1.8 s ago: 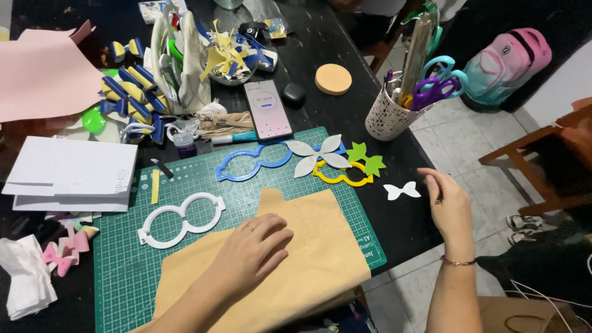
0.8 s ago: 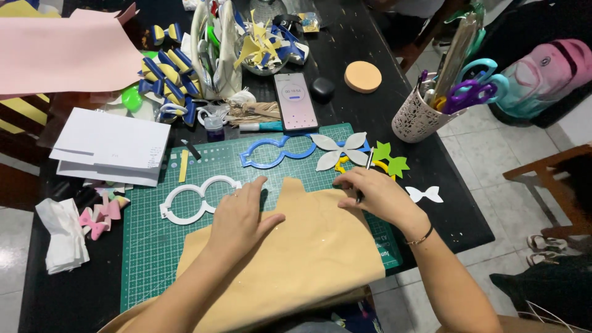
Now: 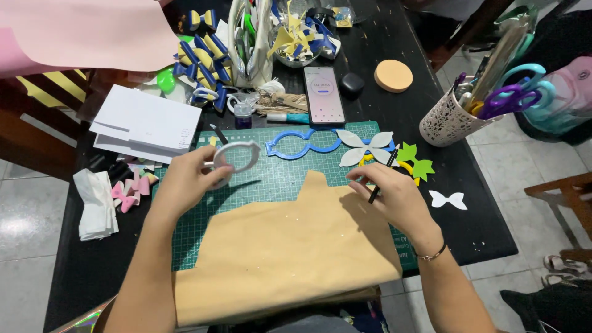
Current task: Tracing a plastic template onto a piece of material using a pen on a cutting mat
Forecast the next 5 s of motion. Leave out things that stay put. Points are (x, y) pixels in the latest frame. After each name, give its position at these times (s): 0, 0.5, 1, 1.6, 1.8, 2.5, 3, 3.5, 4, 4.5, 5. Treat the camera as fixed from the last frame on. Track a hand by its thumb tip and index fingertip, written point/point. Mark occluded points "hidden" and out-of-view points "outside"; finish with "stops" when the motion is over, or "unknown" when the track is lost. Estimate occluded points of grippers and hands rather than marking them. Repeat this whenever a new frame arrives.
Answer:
white double-ring plastic template: (223, 164) (325, 219) (324, 222) (323, 217) (323, 217) (323, 209) stops
black pencil: (384, 174) (369, 192) (372, 210) (369, 214) (370, 215) (366, 215) stops
left hand: (233, 171)/(225, 165) (318, 212)/(327, 217) (312, 226)/(305, 188) (314, 231)/(310, 189) (314, 238)/(308, 187) (314, 234)/(308, 182) (312, 233)/(306, 184) (312, 230)/(303, 184) stops
right hand: (352, 186)/(349, 177) (339, 197)/(333, 183) (335, 241)/(338, 200) (329, 259)/(335, 204) (330, 260)/(337, 201) (331, 248)/(338, 194) stops

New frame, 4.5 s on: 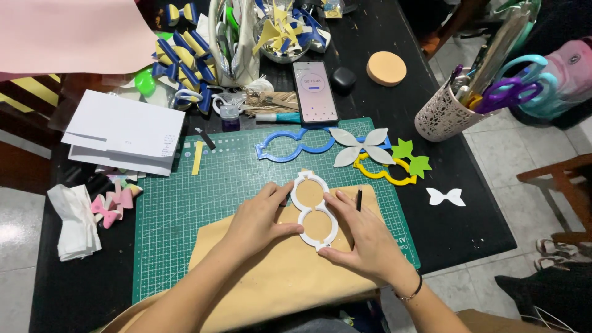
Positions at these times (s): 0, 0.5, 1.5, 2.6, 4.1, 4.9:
left hand: (304, 230)/(295, 183) (304, 230)/(296, 183) (310, 247)/(295, 183) (319, 251)/(295, 188) stops
right hand: (320, 252)/(326, 195) (321, 250)/(326, 196) (321, 253)/(326, 197) (333, 256)/(331, 197) stops

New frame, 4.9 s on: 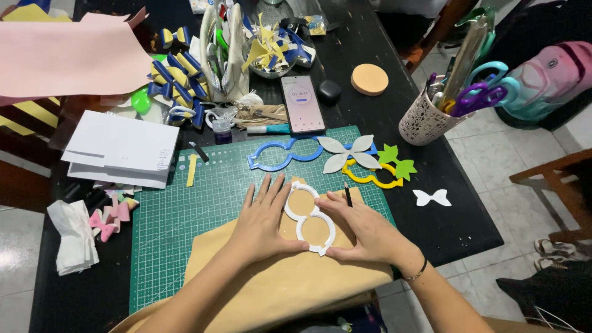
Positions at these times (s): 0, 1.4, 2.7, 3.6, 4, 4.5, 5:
black pencil: (350, 200) (389, 196) (322, 187) (319, 196) (328, 194) (330, 195) (339, 209)
right hand: (327, 256)/(319, 204) (378, 199)/(361, 170) (306, 184)/(319, 186) (302, 200)/(313, 198) (313, 197)/(322, 196) (316, 195)/(325, 194) (325, 207)/(335, 210)

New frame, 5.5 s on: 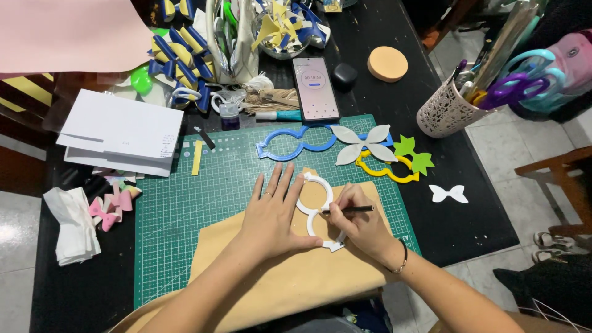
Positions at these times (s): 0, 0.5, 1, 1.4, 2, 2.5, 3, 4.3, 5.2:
black pencil: (349, 210) (343, 223) (356, 218) (358, 217) (355, 199) (352, 197) (361, 164) (340, 171) (340, 182)
left hand: (324, 247)/(300, 178) (325, 247)/(301, 178) (324, 247)/(300, 179) (324, 248)/(300, 178) (324, 246)/(300, 177) (344, 248)/(301, 178) stops
right hand: (332, 205)/(344, 209) (325, 224)/(337, 222) (337, 222)/(349, 222) (343, 215)/(353, 215) (331, 207)/(326, 181) (331, 214)/(325, 184) (339, 168)/(334, 162) (321, 179)/(329, 177) (321, 193)/(331, 190)

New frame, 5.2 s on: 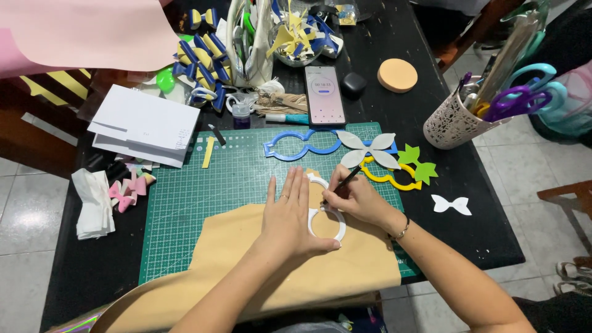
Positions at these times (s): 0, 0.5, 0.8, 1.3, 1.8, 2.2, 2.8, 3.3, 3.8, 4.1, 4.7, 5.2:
black pencil: (342, 184) (353, 169) (343, 169) (342, 177) (363, 178) (356, 208) (353, 212) (358, 214) (362, 211) (362, 216) (361, 216) (373, 205)
right hand: (323, 193)/(333, 191) (331, 174)/(338, 170) (323, 173)/(335, 169) (319, 178)/(331, 177) (337, 179)/(348, 172) (332, 210)/(343, 209) (331, 211)/(340, 211) (340, 217)/(352, 215) (343, 218)/(353, 216) (340, 222)/(351, 220) (340, 225)/(351, 223) (357, 195)/(363, 200)

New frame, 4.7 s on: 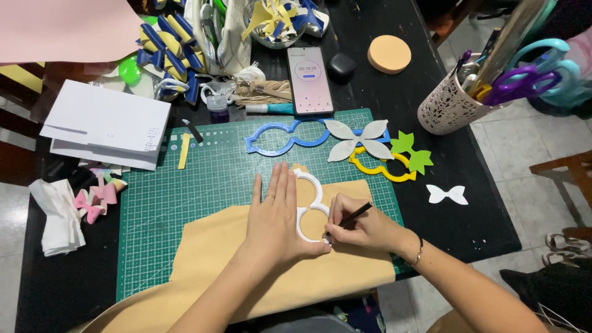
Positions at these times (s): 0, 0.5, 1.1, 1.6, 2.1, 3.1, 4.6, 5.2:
white double-ring plastic template: (309, 207) (300, 213) (259, 219) stops
black pencil: (349, 219) (361, 207) (336, 197) (336, 200) (337, 201) (343, 198) (326, 175) (352, 228)
left hand: (332, 253)/(291, 176) (319, 259)/(280, 178) (292, 277)/(293, 217) (290, 269)/(292, 215) (290, 266)/(291, 215) (293, 266)/(294, 216) (290, 264)/(293, 220) (289, 258)/(292, 216)
right hand: (326, 230)/(337, 227) (344, 197)/(351, 202) (315, 200)/(325, 202) (317, 199)/(327, 202) (318, 197)/(328, 201) (322, 198)/(334, 201) (306, 173)/(315, 177) (328, 226)/(339, 231)

